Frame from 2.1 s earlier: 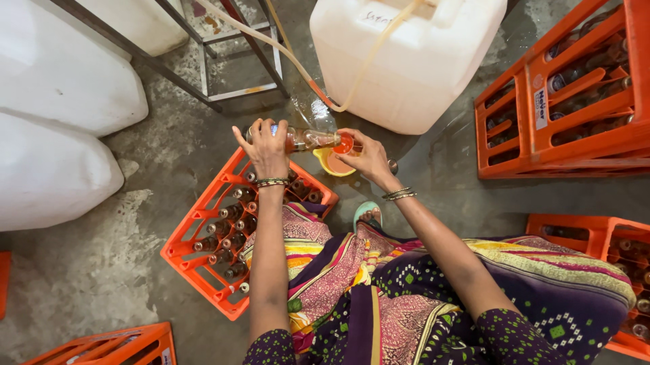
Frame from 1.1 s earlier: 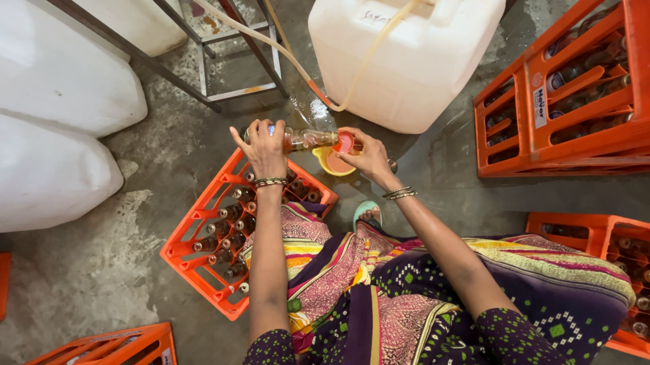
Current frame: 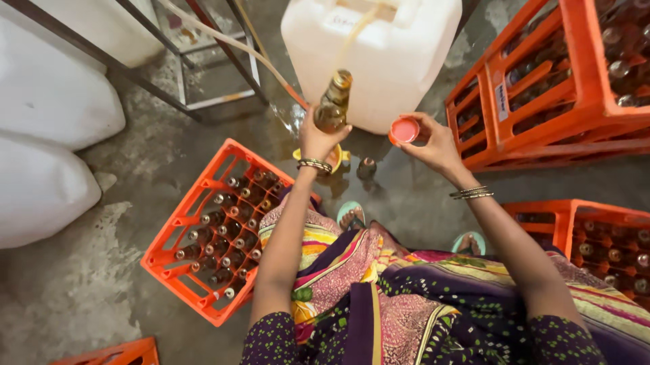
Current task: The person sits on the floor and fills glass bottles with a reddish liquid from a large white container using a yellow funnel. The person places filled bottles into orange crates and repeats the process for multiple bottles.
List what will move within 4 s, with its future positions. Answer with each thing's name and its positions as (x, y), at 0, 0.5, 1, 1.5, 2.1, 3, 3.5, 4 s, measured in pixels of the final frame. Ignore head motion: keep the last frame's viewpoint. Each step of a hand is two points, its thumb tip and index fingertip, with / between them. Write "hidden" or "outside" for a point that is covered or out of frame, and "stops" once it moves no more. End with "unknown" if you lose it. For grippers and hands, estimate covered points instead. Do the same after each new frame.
clear glass bottle: (333, 103) (337, 103) (347, 111) (470, 148) outside hidden hidden hidden
small clear plastic cup: (404, 131) (391, 192) (388, 206) (392, 203) (397, 200) (397, 200) (397, 200) (390, 195)
left hand: (350, 126)/(324, 105) (360, 121)/(330, 92) (372, 125)/(355, 94) (478, 180)/(476, 143) outside (394, 276)/(391, 272) (317, 173)/(311, 162) (374, 174)/(340, 166)
right hand: (399, 144)/(403, 116) (387, 201)/(390, 182) (381, 212)/(389, 195) (530, 181)/(530, 150) outside (549, 295)/(567, 287) (556, 255)/(562, 241) (397, 215)/(390, 187)

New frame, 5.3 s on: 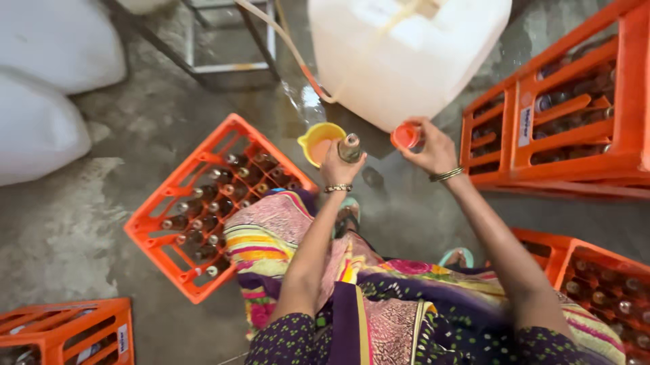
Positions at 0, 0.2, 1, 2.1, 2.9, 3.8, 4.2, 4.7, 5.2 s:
small clear plastic cup: (407, 136) (396, 121) (359, 106) (356, 108) (349, 110) stops
clear glass bottle: (349, 149) (338, 131) (336, 127) (342, 127) stops
left hand: (365, 155)/(344, 141) (352, 149)/(331, 131) (348, 146)/(326, 125) (353, 149)/(328, 122) stops
right hand: (401, 149)/(411, 122) (394, 134)/(401, 98) (362, 123)/(358, 86) (361, 126)/(353, 87) (357, 127)/(345, 89) (358, 125)/(345, 89) (359, 123)/(343, 91) stops

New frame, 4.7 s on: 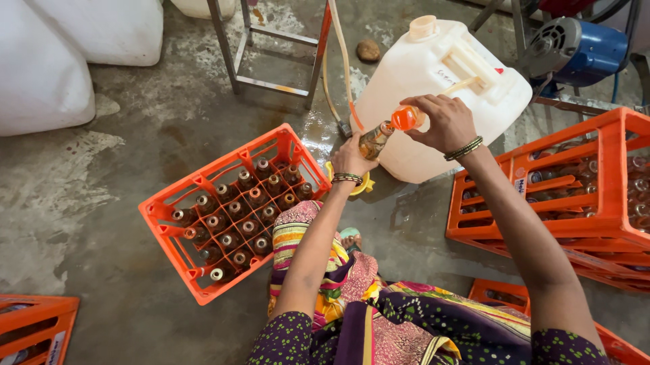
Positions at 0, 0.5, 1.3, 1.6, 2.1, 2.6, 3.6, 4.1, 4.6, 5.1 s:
small clear plastic cup: (407, 118) (406, 119) (404, 119) (400, 121) (400, 124) (402, 127) (488, 235) (461, 254) (441, 244) (436, 240)
clear glass bottle: (376, 140) (376, 140) (376, 140) (375, 141) (379, 141) (383, 141) (276, 109) (277, 148) (278, 141) (275, 141)
left hand: (378, 161)/(362, 133) (378, 161)/(363, 133) (378, 162)/(362, 134) (378, 162)/(363, 134) (380, 161)/(367, 136) (382, 164)/(368, 139) (293, 127)/(273, 103) (287, 154)/(275, 136) (292, 151)/(275, 136) (284, 146)/(273, 132)
right hand: (409, 131)/(404, 105) (410, 131)/(404, 105) (410, 129)/(399, 105) (410, 131)/(395, 107) (409, 127)/(392, 108) (409, 130)/(394, 112) (484, 241)/(490, 224) (461, 258)/(464, 246) (441, 247)/(443, 235) (436, 244)/(437, 232)

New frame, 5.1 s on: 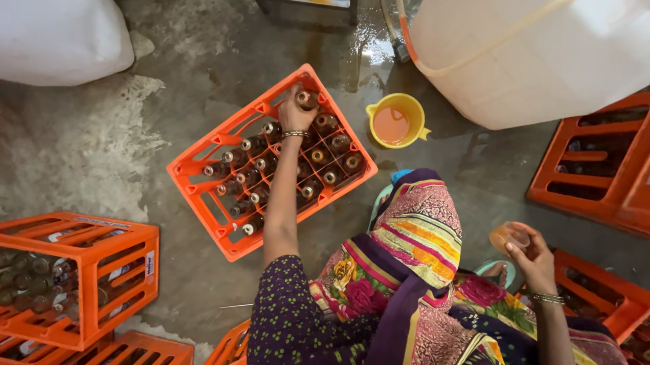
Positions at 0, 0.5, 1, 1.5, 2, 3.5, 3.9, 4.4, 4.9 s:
small clear plastic cup: (510, 238) (504, 239) (498, 241) (523, 259) (528, 269) (527, 266) stops
left hand: (318, 104)/(303, 87) (322, 102)/(310, 90) (316, 98)/(307, 92) (318, 119)/(311, 105) (337, 122)/(328, 120) (336, 141)/(331, 117) (343, 141)/(337, 128) (336, 128)/(320, 118) (333, 139)/(342, 130)
right hand: (507, 245)/(514, 227) (502, 245)/(508, 226) (497, 245)/(503, 227) (521, 269)/(530, 246) (525, 279)/(536, 256) (522, 277)/(533, 254) stops

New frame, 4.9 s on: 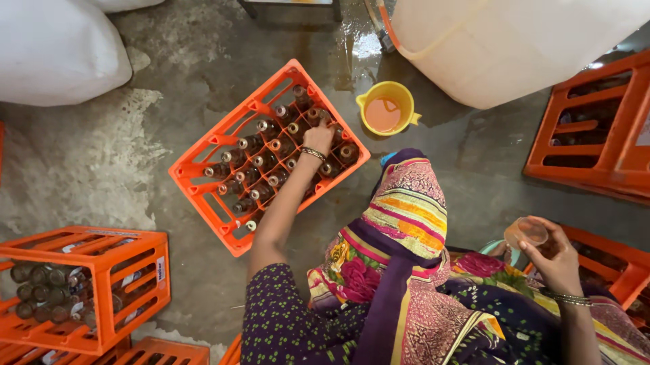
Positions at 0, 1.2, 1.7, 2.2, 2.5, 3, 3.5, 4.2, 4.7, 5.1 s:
small clear plastic cup: (526, 233) (527, 232) (529, 233) (527, 234) (529, 234) (529, 237) (532, 238) (541, 238) (537, 239) (533, 241)
glass bottle with blue label: (328, 168) (328, 168) (328, 168) hidden hidden hidden (322, 165) (317, 156) (331, 162) (324, 169)
left hand: (328, 135)/(335, 125) (353, 157)/(348, 148) (340, 145)/(331, 129) (350, 159)/(348, 147) (346, 156)/(350, 146) (330, 178)/(335, 155) (323, 168)/(329, 149) (301, 144)/(287, 135) (330, 165)/(328, 146) (330, 169)/(333, 150)
right hand: (521, 244)/(530, 220) (523, 244)/(532, 218) (524, 244)/(534, 218) (523, 244)/(532, 219) (524, 244)/(534, 220) (524, 247)/(534, 222) (528, 246)/(540, 223) (533, 248)/(548, 224) (531, 250)/(543, 226) (527, 252)/(540, 228)

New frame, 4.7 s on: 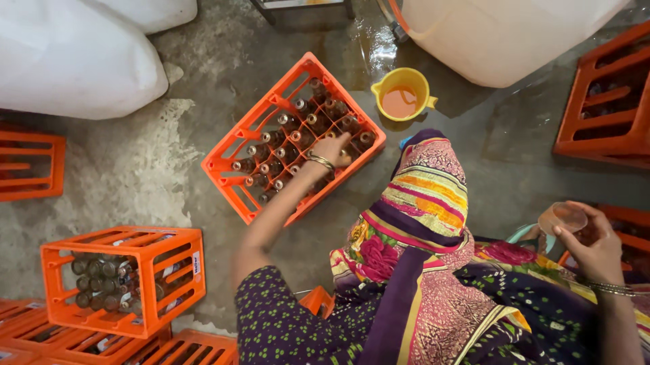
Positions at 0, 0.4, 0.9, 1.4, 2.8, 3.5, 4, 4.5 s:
small clear plastic cup: (563, 219) (558, 221) (555, 219) (554, 221) (554, 229) (542, 236) stops
glass bottle with yellowish rim: (330, 140) (330, 140) (323, 135) (317, 130) (324, 147) stops
left hand: (347, 158)/(345, 140) (347, 163)/(349, 145) (337, 147)/(335, 122) (326, 142)/(317, 126) (419, 107)/(415, 106) (330, 130)/(324, 127) (329, 155)/(325, 136) (311, 131)/(308, 132)
right hand: (557, 231)/(569, 206) (552, 233)/(565, 208) (549, 233)/(563, 207) (546, 234)/(561, 209) (551, 240)/(565, 214) (536, 250)/(551, 218) (529, 247)/(543, 216) (530, 248)/(544, 216)

